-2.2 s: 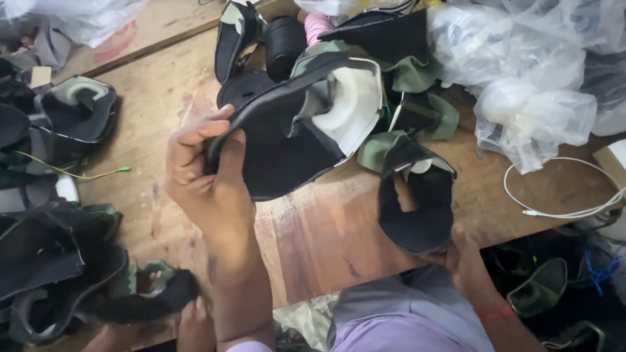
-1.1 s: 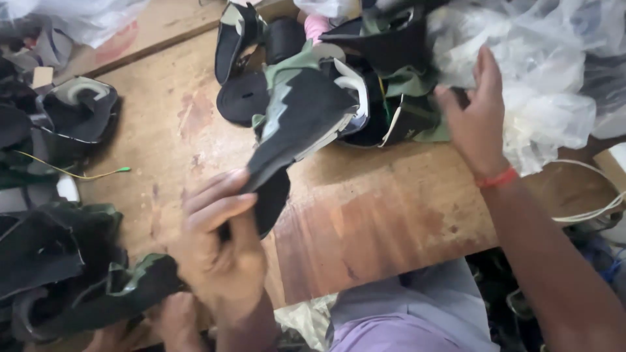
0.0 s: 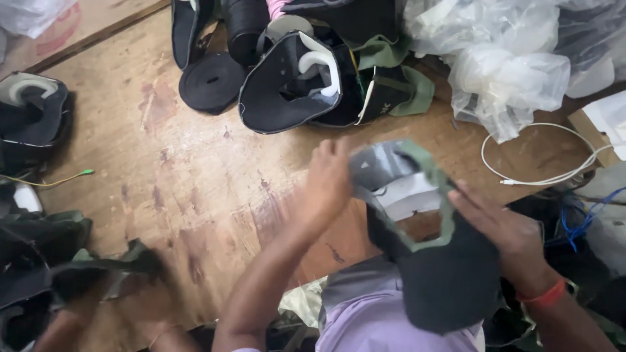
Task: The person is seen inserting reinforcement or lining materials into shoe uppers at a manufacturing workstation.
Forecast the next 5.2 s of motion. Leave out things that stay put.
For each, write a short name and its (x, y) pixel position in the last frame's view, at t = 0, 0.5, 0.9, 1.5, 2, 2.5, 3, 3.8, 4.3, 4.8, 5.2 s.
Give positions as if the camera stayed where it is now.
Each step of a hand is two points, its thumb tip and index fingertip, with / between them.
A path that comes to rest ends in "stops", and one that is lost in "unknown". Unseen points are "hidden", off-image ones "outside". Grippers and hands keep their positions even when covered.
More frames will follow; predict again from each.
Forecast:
black and green shoe upper: (430, 235) (411, 183) (379, 169) (412, 149) (407, 159) (387, 137) (427, 136) (404, 171) (414, 165) (392, 130) (393, 146)
left hand: (351, 171)/(351, 138) (407, 182)/(414, 170) (392, 198)/(401, 178) (375, 188)/(380, 171) (388, 189)/(390, 177) (403, 194)/(395, 177) (403, 190)/(397, 164) (410, 181)/(409, 166) (409, 188)/(406, 175) (378, 161)/(379, 161) (378, 193)/(383, 175)
right hand: (469, 225)/(455, 191) (435, 192)/(417, 165) (421, 196)/(428, 208) (408, 179)/(407, 164) (409, 178)/(408, 172) (366, 161)/(369, 168) (401, 154)/(402, 136) (404, 177)/(395, 159) (409, 183)/(406, 175) (408, 186)/(403, 172) (407, 184)/(397, 155)

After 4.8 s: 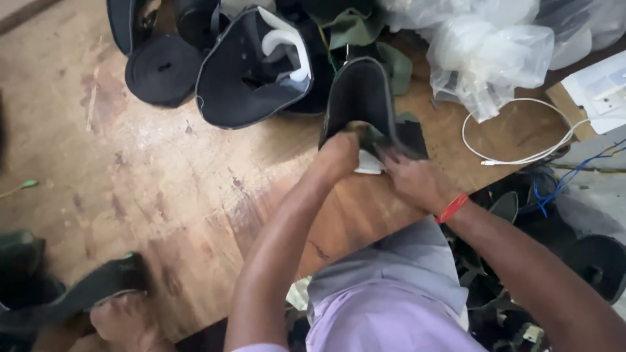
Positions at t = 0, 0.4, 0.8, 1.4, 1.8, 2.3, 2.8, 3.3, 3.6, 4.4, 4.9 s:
black and green shoe upper: (370, 112) (373, 131) (380, 133) (390, 133) (383, 147) (376, 150) (384, 134) (384, 157) (380, 149) (400, 138) (348, 148)
left hand: (356, 146)/(358, 146) (360, 183)/(364, 164) (375, 163)/(368, 144) (373, 152)/(371, 143) (374, 148)/(374, 143) (368, 164)/(372, 149) (368, 160)/(370, 147) (356, 192)/(360, 182) (357, 200)/(356, 200) (376, 182)/(388, 165) (351, 166)/(356, 141)
right hand: (389, 173)/(384, 158) (389, 171)/(377, 141) (390, 173)/(385, 152) (399, 169)/(392, 149) (396, 179)/(390, 157) (389, 177)/(386, 172) (390, 169)/(384, 150) (390, 186)/(382, 149) (402, 178)/(392, 160) (398, 162)/(390, 151) (368, 171)/(373, 158)

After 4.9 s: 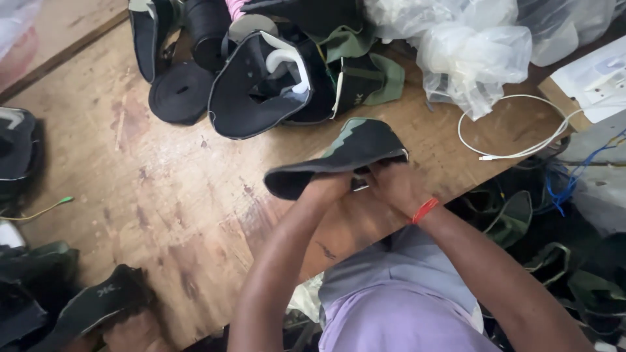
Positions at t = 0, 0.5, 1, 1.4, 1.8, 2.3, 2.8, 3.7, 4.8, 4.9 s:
black and green shoe upper: (347, 156) (352, 167) (354, 159) (356, 162) (355, 179) (366, 172) (362, 174) (409, 155) (395, 148) (401, 148)
left hand: (352, 174)/(355, 150) (350, 147)/(347, 133) (349, 157)/(347, 142) (333, 182)/(332, 167) (354, 166)/(354, 151) (369, 183)/(370, 163) (392, 207)/(396, 182) (367, 171)/(365, 161) (368, 175)/(365, 158) (368, 174)/(367, 154)
right hand: (366, 176)/(372, 164) (376, 180)/(368, 161) (384, 169)/(380, 150) (390, 186)/(392, 178) (375, 213)/(381, 185) (382, 183)/(385, 175) (399, 171)/(392, 149) (400, 175)/(397, 165) (384, 158)/(377, 142) (387, 155)/(380, 144)

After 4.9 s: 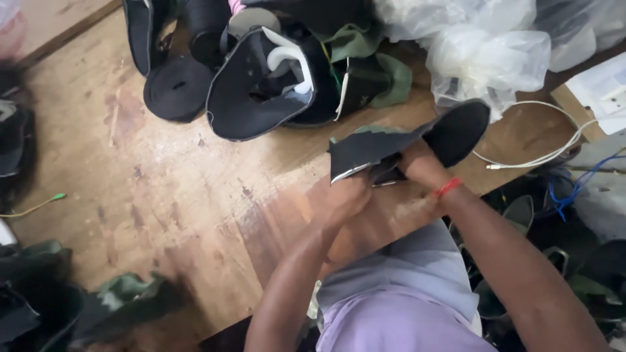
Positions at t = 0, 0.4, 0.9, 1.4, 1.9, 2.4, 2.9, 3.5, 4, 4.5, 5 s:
black and green shoe upper: (406, 145) (405, 139) (406, 153) (404, 164) (417, 156) (403, 158) (415, 164) hidden hidden hidden hidden
black and green shoe upper: outside outside outside outside outside outside outside outside outside (415, 220) (416, 217)
left hand: (372, 172)/(371, 152) (373, 173)/(370, 163) (376, 183)/(375, 171) (399, 210)/(387, 172) (399, 235)/(397, 187) (409, 232)/(381, 224) (353, 170)/(356, 138) outside (265, 104)/(255, 55) (419, 249)/(420, 230) (377, 170)/(373, 153)
right hand: (392, 152)/(384, 140) (397, 155)/(392, 152) (402, 171)/(386, 145) (403, 212)/(392, 189) (409, 169)/(405, 156) (370, 189)/(365, 177) (363, 221)/(351, 206) (372, 222)/(361, 206) (381, 212)/(381, 194) (436, 213)/(418, 182) (449, 219)/(421, 199)

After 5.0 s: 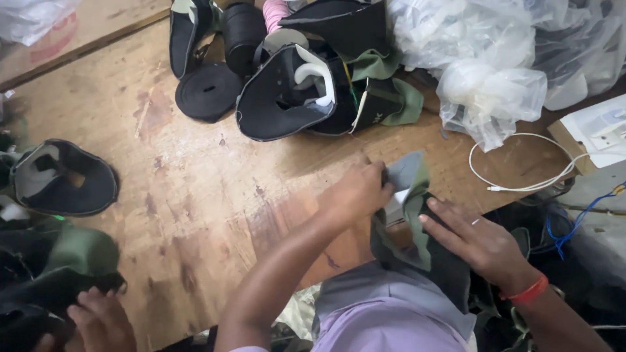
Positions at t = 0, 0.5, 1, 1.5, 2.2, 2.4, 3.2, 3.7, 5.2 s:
black and green shoe upper: (421, 230) (402, 196) (377, 175) (392, 171) (380, 161) (374, 174) (401, 149) (408, 147) (419, 140)
left hand: (385, 189)/(382, 173) (342, 156)/(345, 148) (388, 219)/(401, 194) (372, 162)/(365, 142) (381, 190)/(388, 172) (380, 181)/(379, 168) (388, 167)/(389, 163) (405, 170)/(404, 161) (431, 218)/(406, 193)
right hand: (451, 235)/(426, 213) (442, 186)/(427, 162) (426, 169)/(427, 170) (428, 172)/(416, 160) (421, 189)/(423, 173) (374, 211)/(381, 209) (409, 173)/(410, 160) (407, 171)/(407, 165) (391, 164)/(393, 154)

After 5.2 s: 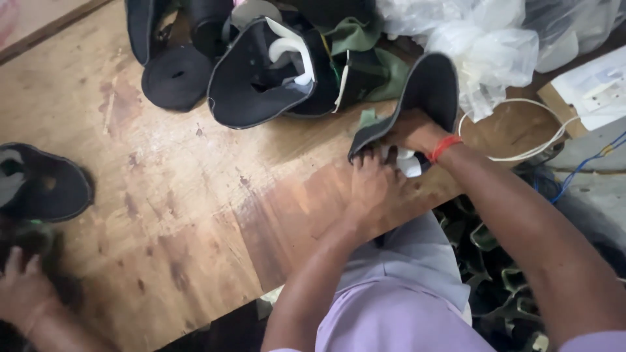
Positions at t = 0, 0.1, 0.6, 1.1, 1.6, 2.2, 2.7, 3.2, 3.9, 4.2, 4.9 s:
black and green shoe upper: (411, 112) (410, 121) (393, 128) (389, 131) (404, 136) (382, 143) (384, 146) (379, 138) (380, 143) (386, 149) (390, 145)
left hand: (427, 195)/(399, 170) (417, 183)/(396, 162) (410, 124)/(403, 91) (397, 135)/(398, 119) (387, 128)/(386, 119) (393, 159)/(389, 126) (393, 137)/(386, 111) (396, 136)/(388, 115) (385, 158)/(390, 137) (390, 162)/(399, 137) (386, 177)/(393, 159)
right hand: (380, 138)/(381, 127) (381, 139)/(379, 130) (394, 151)/(384, 128) (390, 150)/(383, 124) (393, 172)/(385, 154) (392, 166)/(392, 160) (399, 164)/(398, 153) (394, 165)/(391, 147) (402, 171)/(399, 168) (416, 179)/(418, 169) (407, 168)/(407, 163)

